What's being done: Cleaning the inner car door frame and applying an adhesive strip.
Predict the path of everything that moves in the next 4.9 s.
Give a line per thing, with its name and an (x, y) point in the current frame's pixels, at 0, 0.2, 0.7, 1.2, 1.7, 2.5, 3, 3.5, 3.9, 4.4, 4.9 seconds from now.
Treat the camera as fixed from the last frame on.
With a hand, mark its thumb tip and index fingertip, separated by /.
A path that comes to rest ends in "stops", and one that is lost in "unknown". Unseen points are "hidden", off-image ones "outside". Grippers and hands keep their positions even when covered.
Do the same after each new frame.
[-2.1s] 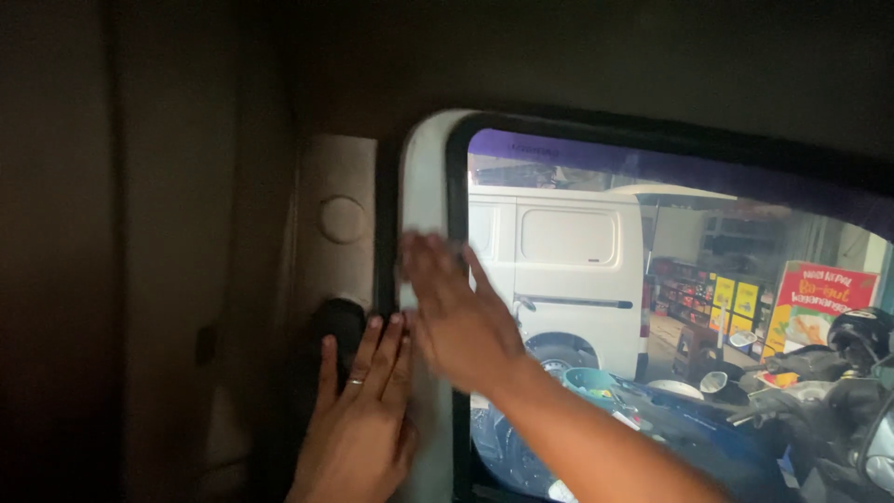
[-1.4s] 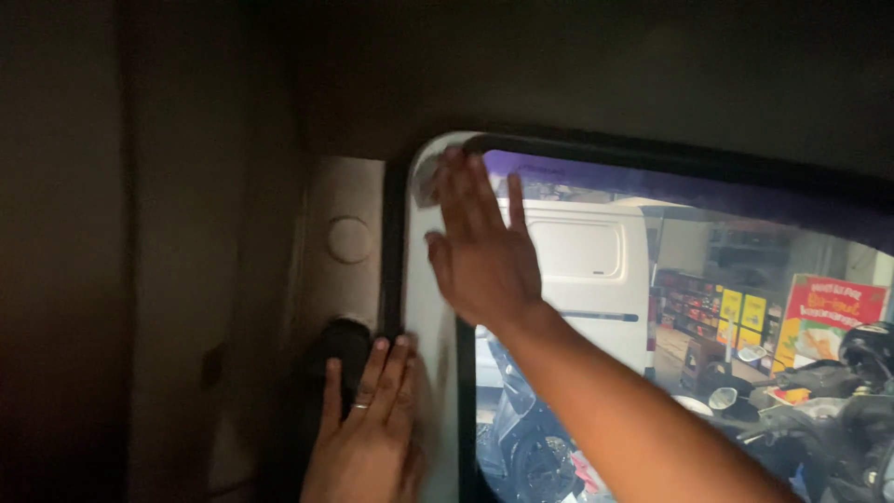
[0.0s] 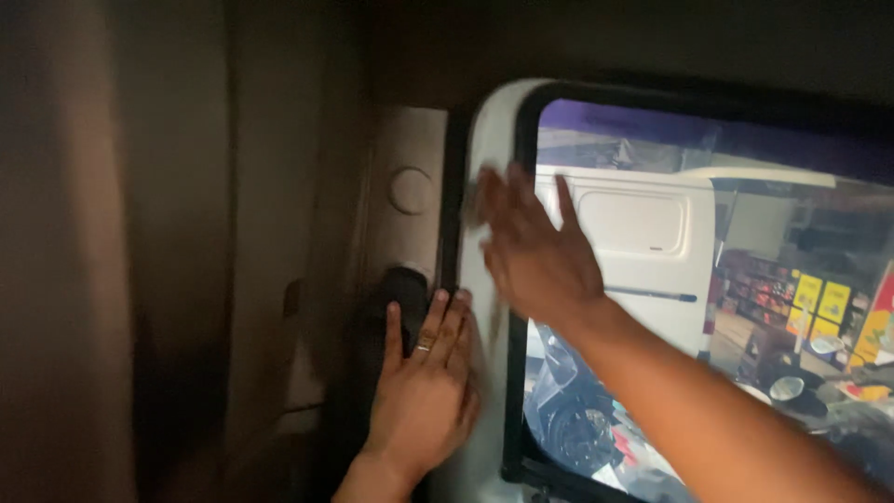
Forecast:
dirty gray wipe: (476, 204) (480, 160) (477, 246) (477, 246) (487, 173) (512, 168) (511, 219) (508, 225) (512, 174) (510, 266) (513, 198)
left hand: (468, 389)/(459, 309) (466, 384)/(457, 309) (467, 393)/(465, 315) (466, 392)/(465, 315) (473, 387)/(470, 310) (505, 283)/(505, 208) (476, 252)/(499, 184) (468, 265)/(490, 192) (478, 269)/(490, 193) (476, 282)/(489, 202) (483, 295)/(493, 218)
right hand: (488, 244)/(484, 181) (484, 218)/(489, 152) (497, 286)/(487, 230) (490, 302)/(482, 235) (494, 230)/(492, 164) (527, 225)/(524, 164) (529, 263)/(521, 207) (523, 276)/(521, 211) (522, 233)/(525, 166) (514, 326)/(514, 262) (517, 254)/(516, 187)

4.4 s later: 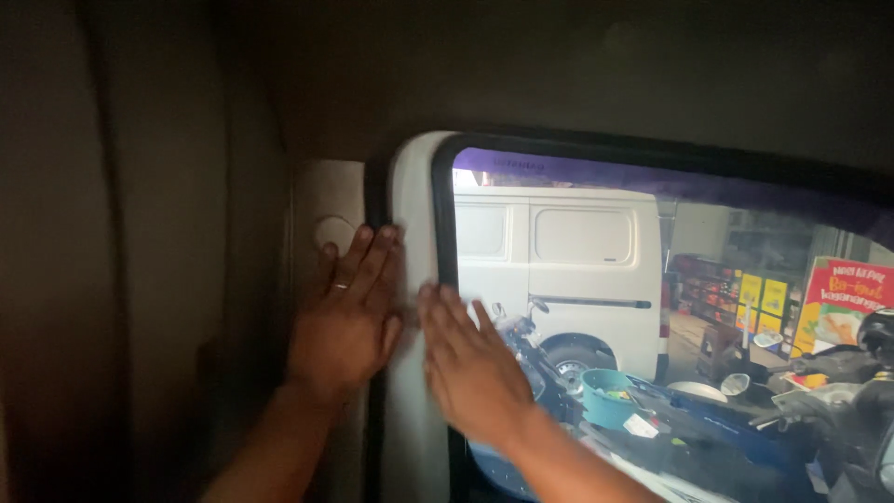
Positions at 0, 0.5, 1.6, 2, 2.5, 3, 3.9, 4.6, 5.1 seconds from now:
dirty gray wipe: (422, 303) (418, 240) (439, 204) (445, 173) (535, 177) (614, 175) outside (889, 397) (697, 459)
left hand: (392, 320)/(395, 245) (401, 331)/(403, 259) (419, 280)/(416, 225) (435, 265)/(437, 198) (512, 265)/(531, 188) (590, 272)/(617, 192) outside (865, 432)/(871, 404) outside/(688, 475)
right hand: (429, 360)/(425, 299) (427, 292)/(421, 230) (430, 278)/(422, 223) (454, 252)/(451, 208) (542, 252)/(544, 192) (623, 254)/(627, 195) outside outside outside

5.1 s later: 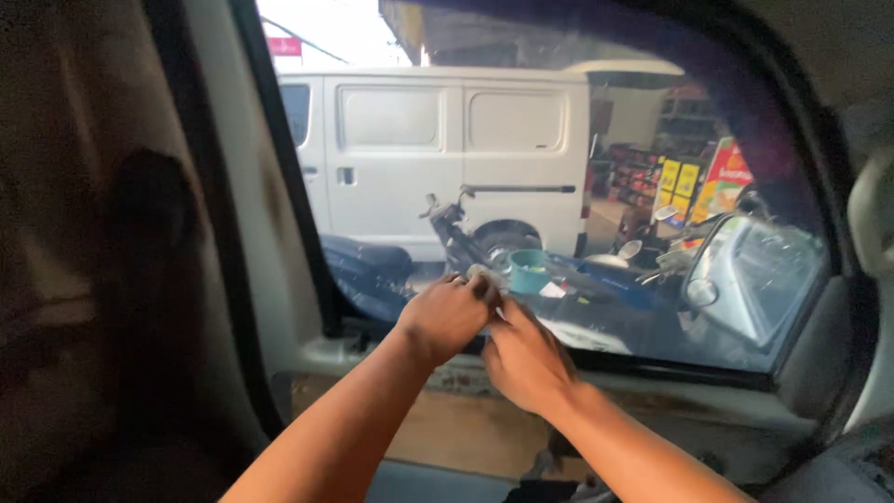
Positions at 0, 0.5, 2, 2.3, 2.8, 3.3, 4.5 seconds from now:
dirty gray wipe: (482, 277) (434, 415) hidden hidden hidden hidden hidden
left hand: (472, 315)/(482, 294) (432, 447)/(434, 437) outside/(819, 493) outside unknown
right hand: (498, 344)/(486, 319) (441, 474)/(437, 463) outside outside unknown

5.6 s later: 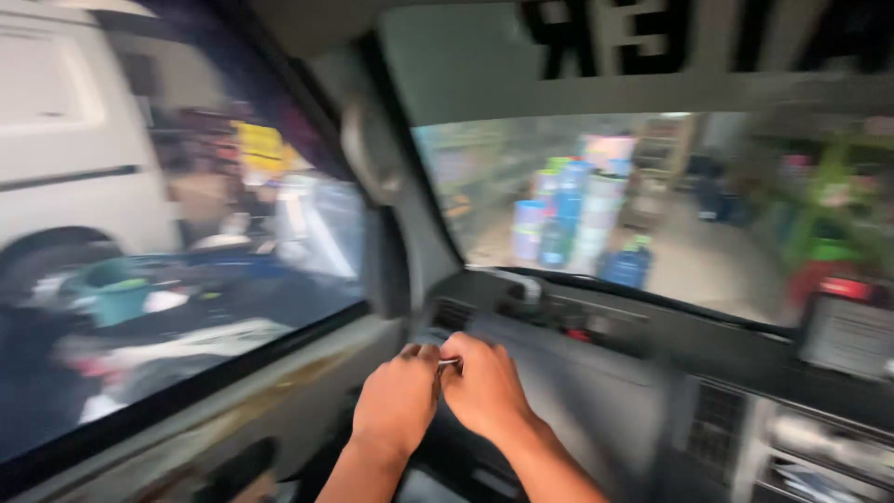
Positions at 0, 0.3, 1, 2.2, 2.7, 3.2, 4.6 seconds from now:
blue and white wipe sachet: (448, 362) (337, 372) outside outside outside outside outside
left hand: (427, 371)/(426, 365) (316, 378)/(315, 372) outside outside outside outside outside
right hand: (452, 365)/(444, 355) (342, 367)/(336, 363) (182, 493)/(178, 492) outside unknown

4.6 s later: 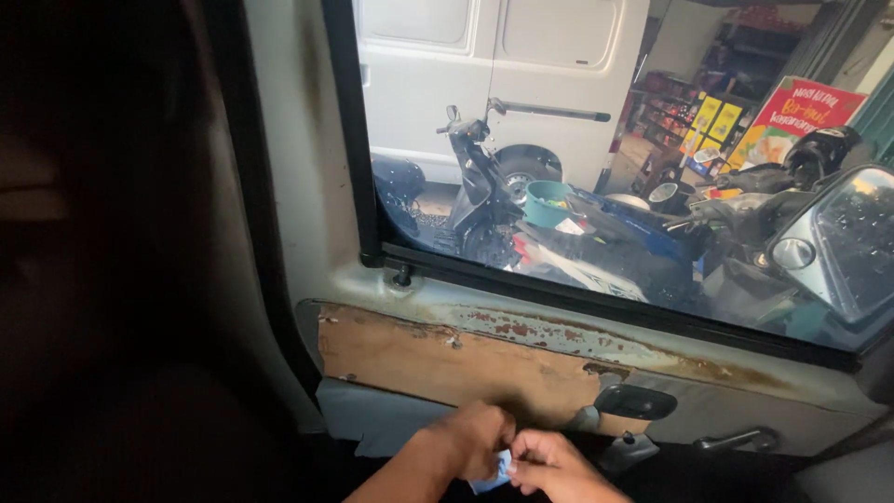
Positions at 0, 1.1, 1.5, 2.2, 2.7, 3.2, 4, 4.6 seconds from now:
clean white wipe: hidden (520, 490) (520, 455) (528, 416) (530, 412) (529, 424) (519, 433) (524, 433)
left hand: (494, 472)/(504, 448) (503, 500)/(504, 492) (513, 457)/(508, 454) (527, 412)/(527, 415) (532, 407)/(525, 415) (528, 405)/(525, 417) (516, 410)/(513, 420) (524, 419)/(524, 425)
right hand: (510, 469)/(512, 468) (530, 491)/(531, 492) (540, 453)/(533, 445) (534, 428)/(531, 418) (529, 430)/(527, 418) (538, 421)/(531, 420) (528, 449)/(527, 436) (527, 446)/(528, 426)

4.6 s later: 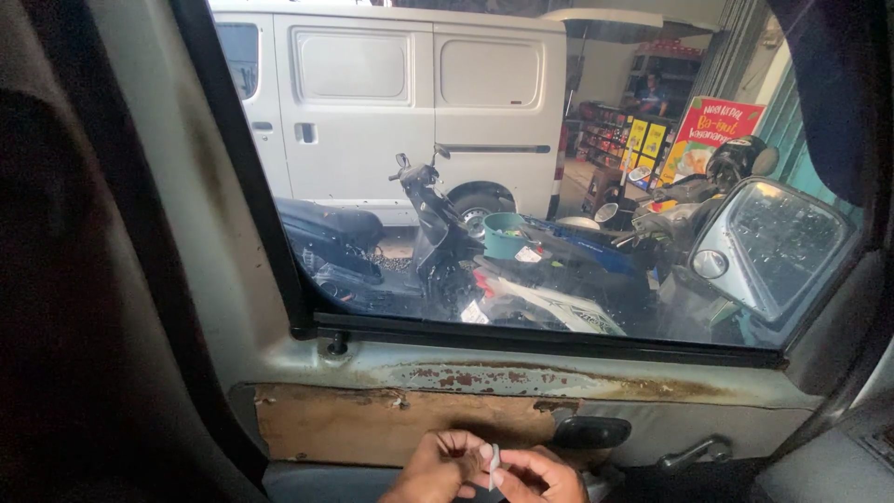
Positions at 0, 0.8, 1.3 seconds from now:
left hand: (488, 452)/(489, 457) (490, 451)/(486, 464) (471, 459)/(474, 470)
right hand: (499, 477)/(498, 454) (510, 462)/(503, 463) (531, 452)/(528, 440)

